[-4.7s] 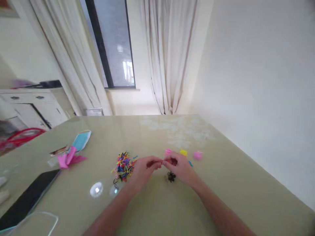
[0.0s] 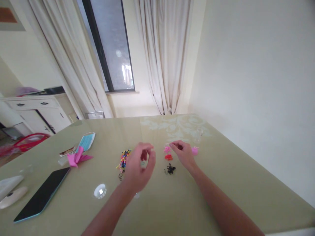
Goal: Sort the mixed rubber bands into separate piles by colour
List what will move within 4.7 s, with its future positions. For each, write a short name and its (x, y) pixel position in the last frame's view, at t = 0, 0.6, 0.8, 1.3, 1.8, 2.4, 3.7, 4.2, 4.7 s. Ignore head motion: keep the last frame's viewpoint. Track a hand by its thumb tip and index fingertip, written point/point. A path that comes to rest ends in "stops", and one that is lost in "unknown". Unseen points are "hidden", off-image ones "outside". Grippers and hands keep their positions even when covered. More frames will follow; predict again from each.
yellow rubber band: hidden hidden hidden (156, 156) (157, 157) (165, 152) hidden hidden hidden
blue rubber band: hidden hidden hidden hidden hidden hidden (146, 156) (152, 155) (160, 153)
left hand: (149, 151)/(150, 148) (142, 156)/(142, 158) (141, 154)/(142, 156) (155, 156)/(156, 156) (156, 156)/(157, 157) (151, 156)/(152, 154) (144, 154)/(146, 154) (148, 155)/(149, 154) (155, 158)/(156, 156)
right hand: (171, 144)/(171, 146) (169, 147)/(168, 150) (169, 148)/(169, 152) (157, 154)/(156, 157) (157, 156)/(158, 159) (167, 149)/(167, 154) (165, 151)/(164, 153) (159, 157)/(158, 158) (162, 152)/(163, 155)

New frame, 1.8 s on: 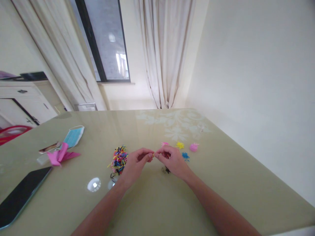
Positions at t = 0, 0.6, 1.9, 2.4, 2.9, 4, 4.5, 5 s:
yellow rubber band: (154, 155) (164, 150) hidden hidden hidden hidden hidden hidden
blue rubber band: hidden hidden (142, 153) (149, 152) (158, 151) (181, 147) (186, 152) hidden
left hand: (153, 154)/(155, 154) (147, 153)/(149, 151) (140, 150)/(141, 150) (144, 152)/(145, 150) (152, 156)/(153, 153) (141, 156)/(142, 156) stops
right hand: (155, 154)/(155, 157) (166, 146)/(166, 152) (163, 148)/(162, 150) (156, 154)/(155, 154) (161, 149)/(161, 153) (182, 146)/(182, 149) (185, 151)/(186, 154) (175, 145)/(174, 148)

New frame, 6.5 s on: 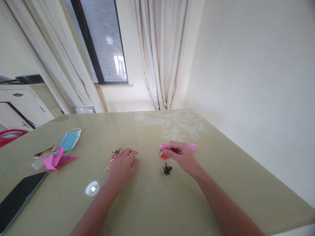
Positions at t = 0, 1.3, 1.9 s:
purple rubber band: hidden (157, 163) (176, 146)
left hand: (138, 159)/(139, 156) (156, 164)/(156, 166) (140, 158)/(143, 161)
right hand: (162, 150)/(160, 152) (157, 161)/(157, 162) (178, 144)/(178, 146)

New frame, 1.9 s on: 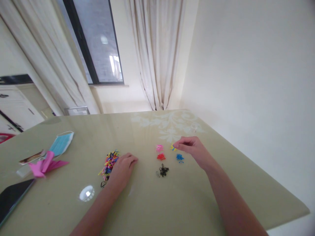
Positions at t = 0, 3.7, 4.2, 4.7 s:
right hand: (175, 145)/(175, 148) (165, 147)/(165, 150) stops

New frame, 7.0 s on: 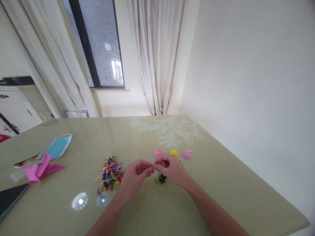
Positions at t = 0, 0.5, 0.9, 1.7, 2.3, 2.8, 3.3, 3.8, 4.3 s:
red rubber band: (153, 167) (167, 152) (162, 156) hidden hidden hidden hidden hidden hidden
blue rubber band: hidden hidden hidden hidden (140, 158) (150, 164) (167, 156) (178, 161) hidden
left hand: (155, 167)/(153, 167) (128, 165)/(129, 161) (125, 165)/(125, 168) (130, 158)/(131, 159) (139, 158)/(138, 158) (151, 165)/(149, 164) (130, 162)/(131, 161) (132, 162)/(132, 165) (147, 162)/(146, 165)
right hand: (154, 166)/(154, 167) (169, 149)/(169, 153) (163, 153)/(163, 157) (159, 157)/(161, 164) (152, 162)/(151, 163) (151, 165)/(152, 168) (169, 153)/(170, 157) (179, 160)/(180, 164) (157, 161)/(157, 162)

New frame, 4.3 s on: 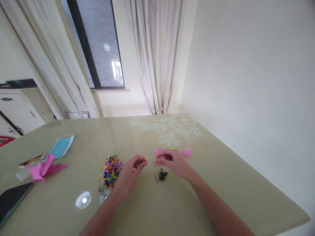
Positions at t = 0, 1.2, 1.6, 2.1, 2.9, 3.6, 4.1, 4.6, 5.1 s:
yellow rubber band: (147, 159) (173, 144) (173, 149) hidden hidden hidden hidden hidden hidden
pinkish-red rubber band: hidden hidden hidden (131, 160) (134, 159) (147, 160) (167, 146) (163, 149) hidden
left hand: (146, 161)/(146, 164) (126, 163)/(127, 167) (126, 163)/(127, 166) (127, 158)/(129, 160) (132, 158)/(134, 161) (147, 162)/(148, 162) (143, 160)/(143, 161) stops
right hand: (156, 159)/(157, 160) (174, 143)/(172, 146) (177, 147)/(175, 151) (175, 146)/(175, 151) (157, 161)/(157, 164) (151, 160)/(152, 163) (168, 146)/(167, 147) (164, 149)/(163, 150) (157, 161)/(156, 163)

